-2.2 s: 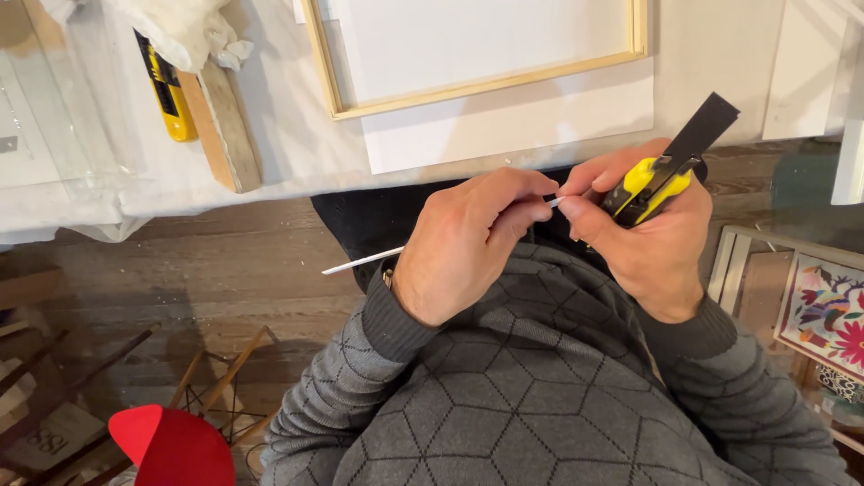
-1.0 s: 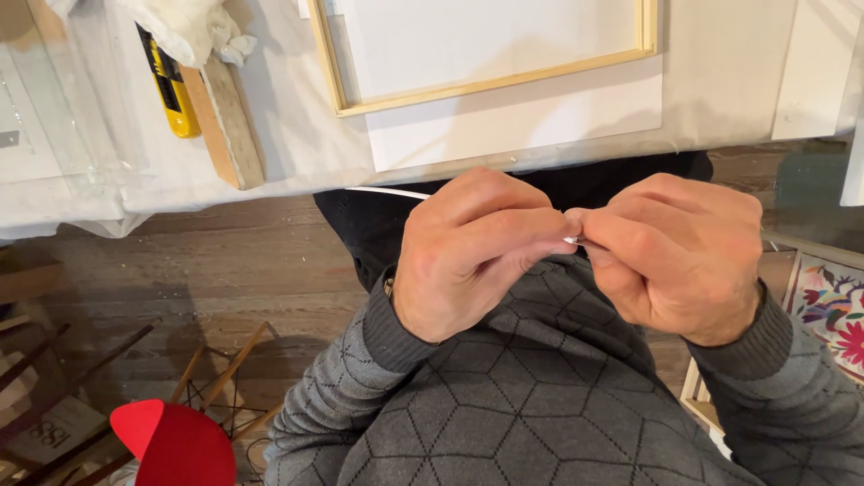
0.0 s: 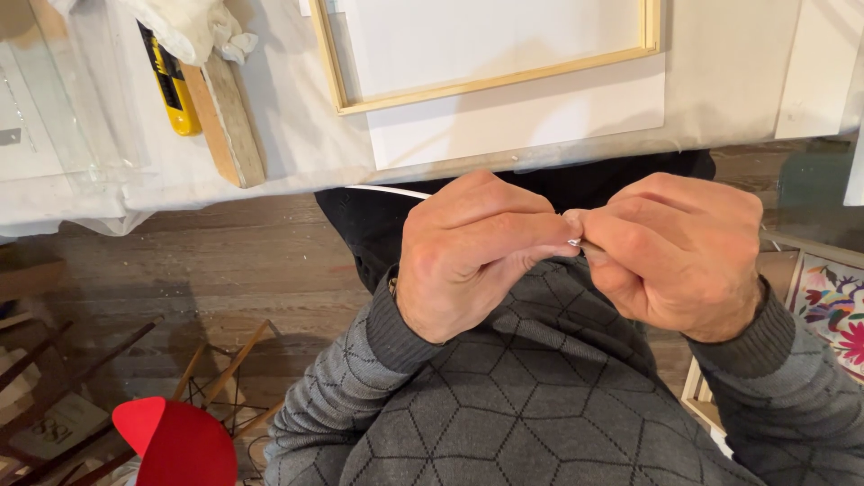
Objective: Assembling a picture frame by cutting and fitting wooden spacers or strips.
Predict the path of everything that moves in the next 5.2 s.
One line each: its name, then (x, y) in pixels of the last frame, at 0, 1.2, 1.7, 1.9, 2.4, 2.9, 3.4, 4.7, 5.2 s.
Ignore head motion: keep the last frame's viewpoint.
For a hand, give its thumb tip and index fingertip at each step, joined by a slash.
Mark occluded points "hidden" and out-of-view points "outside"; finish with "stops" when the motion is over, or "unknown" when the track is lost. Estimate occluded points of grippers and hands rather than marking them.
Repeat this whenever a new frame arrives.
large black and yellow utility knife: (593, 246) (603, 194) (607, 191) (607, 191) (607, 190) (610, 195) (613, 198) (735, 71) (738, 78)
thin white spacer strip: (408, 193) (540, 156) (547, 157) (547, 157) (547, 158) (549, 166) (551, 170) (436, 268) (352, 176)
left hand: (569, 252)/(571, 230) (523, 176)/(536, 167) (528, 177)/(534, 183) (529, 176)/(533, 184) (529, 177)/(533, 185) (533, 185)/(542, 178) (532, 189)/(546, 174) (465, 193)/(460, 187) (206, 102)/(232, 109)
right hand: (575, 238)/(582, 215) (620, 211)/(603, 142) (626, 210)/(604, 137) (625, 210)/(603, 138) (624, 212)/(599, 141) (628, 216)/(603, 146) (629, 215)/(605, 147) (713, 111)/(761, 53) (559, 230)/(553, 187)

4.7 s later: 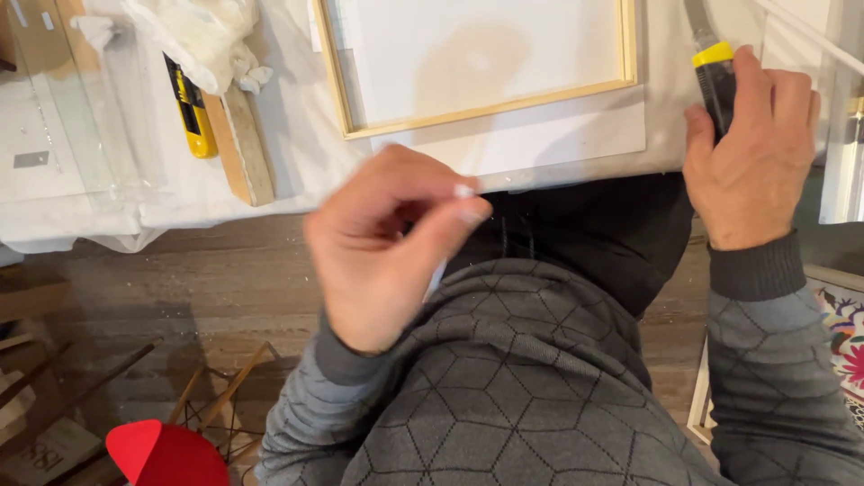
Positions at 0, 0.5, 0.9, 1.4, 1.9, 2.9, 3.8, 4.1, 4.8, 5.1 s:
large black and yellow utility knife: (718, 89) (718, 96) (718, 96) (718, 96) (718, 96) (718, 96) (718, 96) (718, 96) (718, 96) (750, 68)
thin white spacer strip: (439, 270) (361, 185) (373, 186) (409, 179) (489, 104) (479, 111) (484, 105) (479, 103) (450, 212) (464, 200)
left hand: (466, 201)/(460, 195) (232, 119)/(254, 125) (238, 125)/(256, 137) (277, 133)/(285, 135) (349, 127)/(326, 110) (371, 141)/(363, 131) (366, 132)/(356, 122) (364, 133)/(354, 121) (565, 210)/(591, 172) (566, 181)/(595, 154)
right hand: (701, 126)/(744, 72) (556, 238)/(550, 197) (525, 260)/(520, 228) (551, 225)/(545, 206) (638, 106)/(634, 96) (620, 82)/(611, 78) (619, 73)/(632, 69) (621, 67)/(640, 68) (629, 185)/(643, 164) (683, 130)/(732, 83)

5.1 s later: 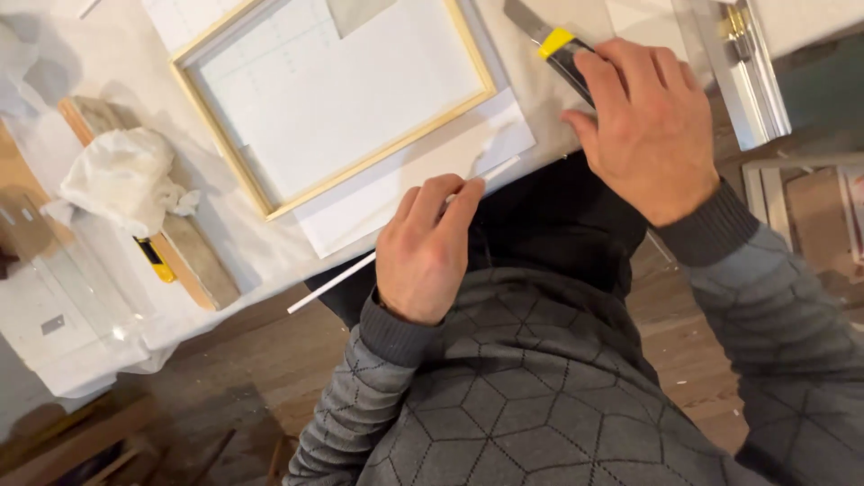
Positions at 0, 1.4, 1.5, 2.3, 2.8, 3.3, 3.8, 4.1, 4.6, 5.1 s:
large black and yellow utility knife: (572, 62) (807, 71) (792, 78) (752, 77) (737, 79) (734, 82) (738, 95) (746, 113) (754, 141) (816, 272)
thin white spacer strip: (370, 259) (583, 87) (585, 86) (587, 87) (589, 84) (595, 83) (594, 84) (602, 94) (624, 121) (634, 199)
left hand: (464, 209)/(476, 179) (574, 97)/(615, 64) (579, 95)/(619, 62) (581, 101)/(620, 64) (585, 97)/(621, 60) (585, 99)/(625, 62) (580, 103)/(620, 65) (576, 111)/(614, 65) (598, 141)/(628, 111) (617, 220)/(648, 177)
right hand: (565, 122)/(581, 71) (703, 166)/(733, 110) (692, 171)/(721, 117) (669, 177)/(681, 121) (665, 177)/(674, 122) (666, 179)/(675, 122) (675, 190)/(687, 133) (696, 184)/(714, 129) (672, 194)/(716, 150) (726, 238)/(799, 198)

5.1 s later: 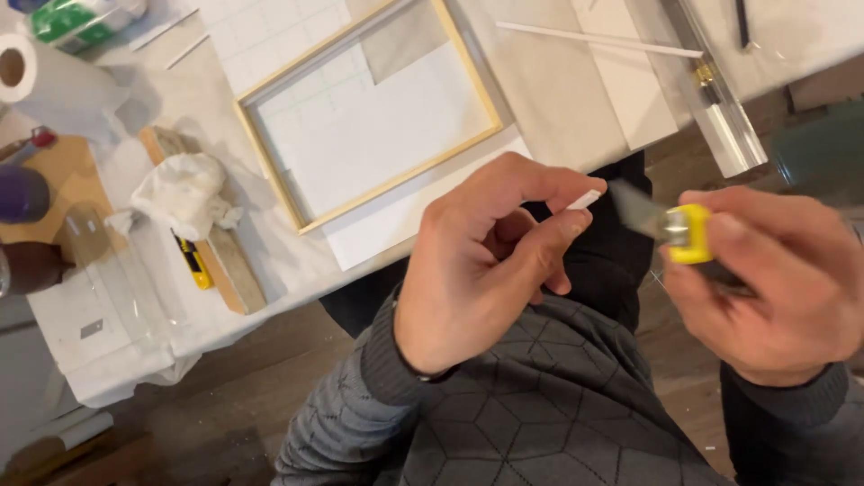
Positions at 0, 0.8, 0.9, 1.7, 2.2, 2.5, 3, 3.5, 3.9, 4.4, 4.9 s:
large black and yellow utility knife: (699, 240) (602, 255) (601, 255) (600, 252) (602, 255) (604, 254) (627, 248) (591, 160) hidden hidden hidden
thin white spacer strip: (582, 203) (538, 231) (538, 232) (538, 230) (475, 267) (479, 262) (543, 225) (531, 225) (501, 228) (392, 298) (485, 198)
left hand: (570, 219)/(591, 185) (521, 255)/(538, 222) (522, 254)/(538, 223) (521, 250)/(537, 229) (522, 248)/(532, 242) (523, 254)/(532, 245) (537, 242)/(536, 227) (536, 235)/(534, 209) (502, 235)/(500, 216) (508, 239)/(495, 210) (418, 245)/(409, 223)
right hand: (681, 247)/(726, 207) (617, 260)/(599, 239) (618, 259)/(599, 240) (616, 260)/(595, 235) (615, 258)/(598, 233) (612, 259)/(598, 235) (615, 249)/(629, 218) (611, 126)/(604, 114) (611, 128)/(591, 120) (541, 199)/(540, 180) (596, 153)/(594, 152)

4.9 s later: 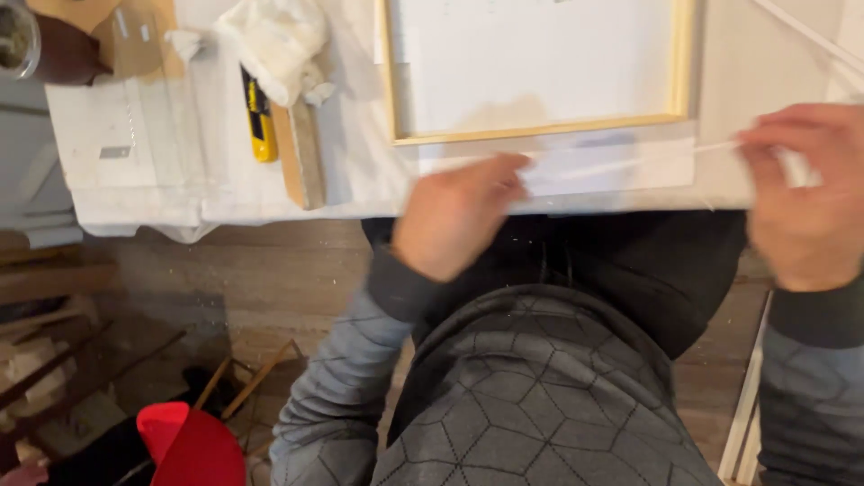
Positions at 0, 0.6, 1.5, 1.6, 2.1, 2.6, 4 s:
thin white spacer strip: (607, 163) (546, 124) (541, 121) stops
left hand: (515, 187)/(518, 159) (407, 157)/(390, 120) (413, 149)/(406, 131) (412, 147)/(405, 131) (413, 142)/(408, 129) (414, 141)/(408, 127) (416, 135)/(384, 109)
right hand: (750, 161)/(752, 159) (705, 112)/(702, 110) (685, 107)/(686, 103) (682, 109)/(684, 103) (673, 122)/(683, 106) (670, 123)/(692, 118) unknown

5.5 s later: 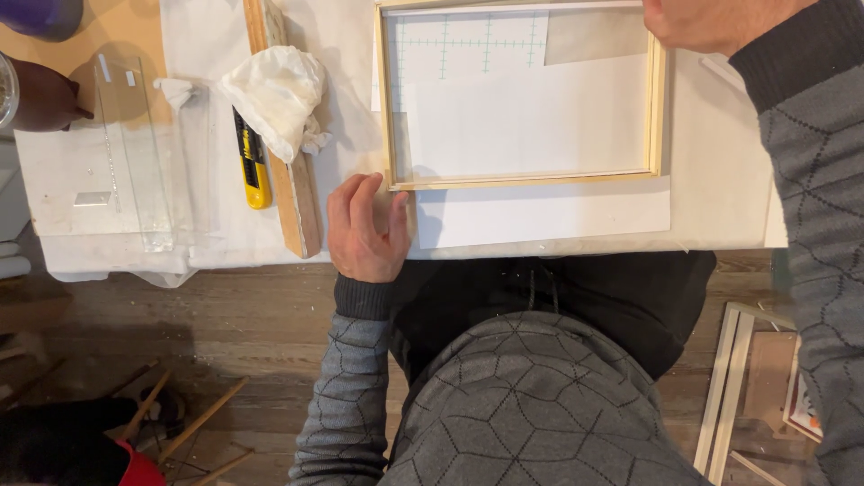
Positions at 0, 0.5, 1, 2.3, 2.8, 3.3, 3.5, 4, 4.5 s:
thin white spacer strip: hidden (514, 6) hidden (554, 242) (533, 256) (537, 269) (523, 279) (465, 227) (462, 223)
left hand: (404, 191)/(376, 174) (402, 190)/(374, 173) (394, 191)/(372, 176) (389, 209)/(431, 186) (481, 318)/(478, 321) (459, 265)/(452, 251) (504, 276)/(515, 255) (454, 225)/(462, 208) (447, 209)/(456, 201)

